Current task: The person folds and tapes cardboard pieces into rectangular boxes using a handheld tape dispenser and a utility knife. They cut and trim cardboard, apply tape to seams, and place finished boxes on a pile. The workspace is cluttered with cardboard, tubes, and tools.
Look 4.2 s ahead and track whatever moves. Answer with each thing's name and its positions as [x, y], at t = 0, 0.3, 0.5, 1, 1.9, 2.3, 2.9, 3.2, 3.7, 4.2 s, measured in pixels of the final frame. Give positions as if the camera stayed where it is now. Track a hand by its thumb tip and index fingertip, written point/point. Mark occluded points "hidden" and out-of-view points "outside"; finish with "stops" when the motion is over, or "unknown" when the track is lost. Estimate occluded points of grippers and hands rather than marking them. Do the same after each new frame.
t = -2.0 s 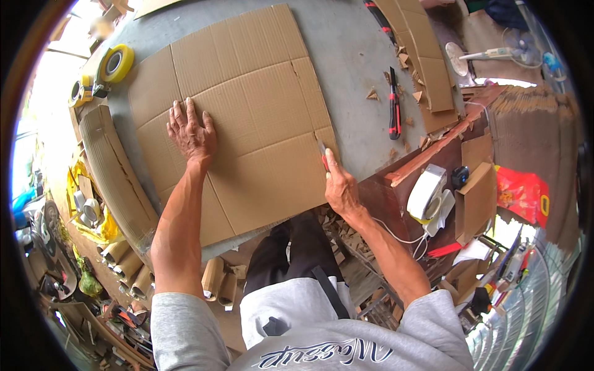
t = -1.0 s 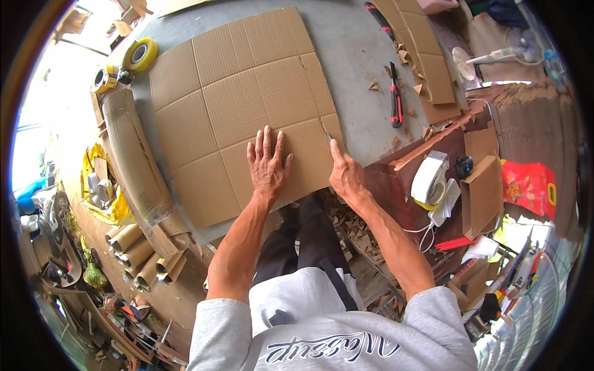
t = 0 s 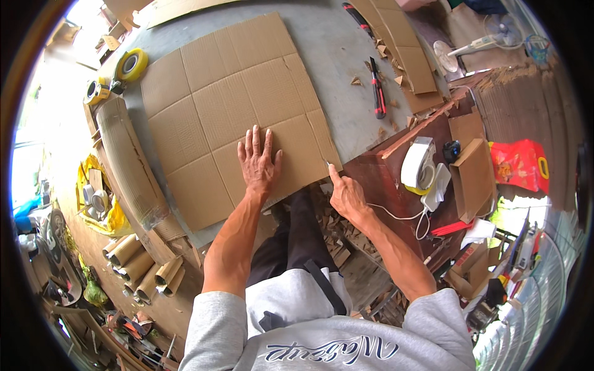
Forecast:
red and black utility knife: [330, 169] [349, 199] [360, 217] [328, 128] [341, 130] [328, 117] [322, 105] [322, 110] [321, 96] [299, 88]
narrow cardboard strip: hidden hidden hidden [304, 85] [303, 78] [301, 78] [296, 71] stops
left hand: [279, 153]/[269, 132] [280, 152]/[269, 131] [278, 156]/[268, 135] [274, 157]/[266, 136] [275, 162]/[266, 137] [275, 163]/[266, 139] [293, 134]/[283, 113] [295, 130]/[289, 109] stops
right hand: [338, 189]/[335, 166] [352, 227]/[347, 213] [362, 227]/[363, 215] [322, 137]/[330, 139] [331, 143]/[329, 141] [319, 128]/[320, 129] [312, 118]/[313, 119] [310, 120]/[309, 125] [318, 101]/[322, 100] [302, 95]/[305, 90]

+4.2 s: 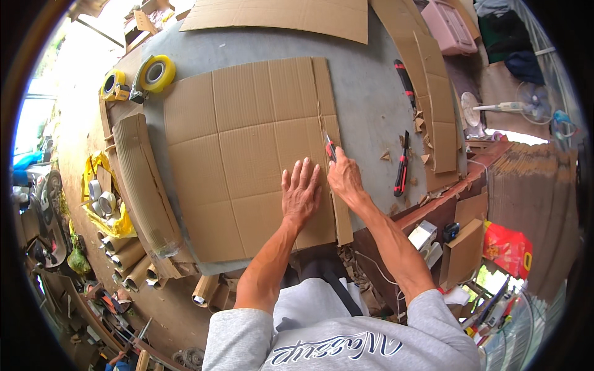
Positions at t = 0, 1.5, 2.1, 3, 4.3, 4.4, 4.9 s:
red and black utility knife: [331, 152] [336, 199] [352, 175] [378, 128] [389, 145] [408, 127] [466, 199]
narrow cardboard strip: [331, 134] [331, 134] [331, 134] [354, 139] [375, 151] [395, 137] [408, 120]
left hand: [318, 189]/[317, 168] [320, 187]/[318, 166] [319, 187]/[317, 167] [319, 190]/[317, 168] [284, 135]/[277, 113] [282, 135]/[276, 113] [280, 131]/[274, 111]
right hand: [333, 162]/[337, 156] [342, 213]/[346, 210] [341, 188]/[350, 193] [360, 144]/[367, 142] [382, 153]/[386, 153] [400, 137]/[404, 136] [460, 202]/[465, 202]

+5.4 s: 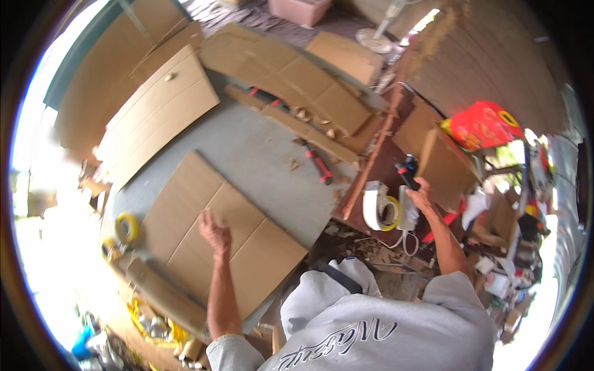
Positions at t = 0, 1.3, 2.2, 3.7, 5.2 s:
creased cardboard sheet: [218, 237] [243, 229] [238, 238] [206, 229] [228, 220]
cardboard-wrapped roll: [167, 299] [176, 272] [210, 236] [212, 264] [219, 267]
left hand: [222, 220]/[210, 211] [209, 309]/[177, 297] [212, 273]/[189, 247] [171, 240]/[167, 234] [215, 269]/[196, 264]
right hand: [408, 191]/[414, 180] [320, 221]/[318, 219] [289, 274]/[288, 269] [239, 261]/[212, 261] [256, 161]/[261, 153]

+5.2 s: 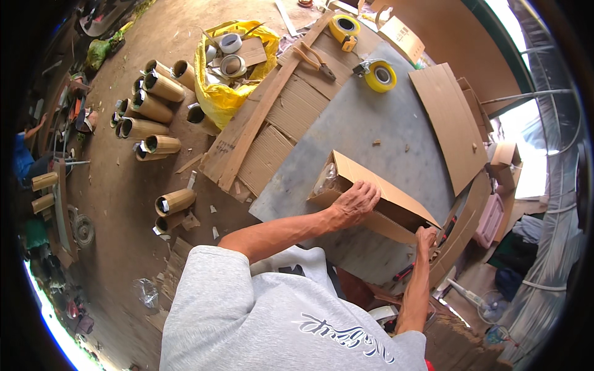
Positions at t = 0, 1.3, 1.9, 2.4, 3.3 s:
left hand: [366, 205]/[376, 187] [367, 208]/[376, 189] [363, 210]/[372, 190] [338, 160]/[330, 141] [357, 204]/[366, 186]
right hand: [422, 230]/[424, 233] [420, 232]/[422, 233] [422, 229]/[435, 228] [378, 220]/[392, 200] [378, 216]/[385, 203]

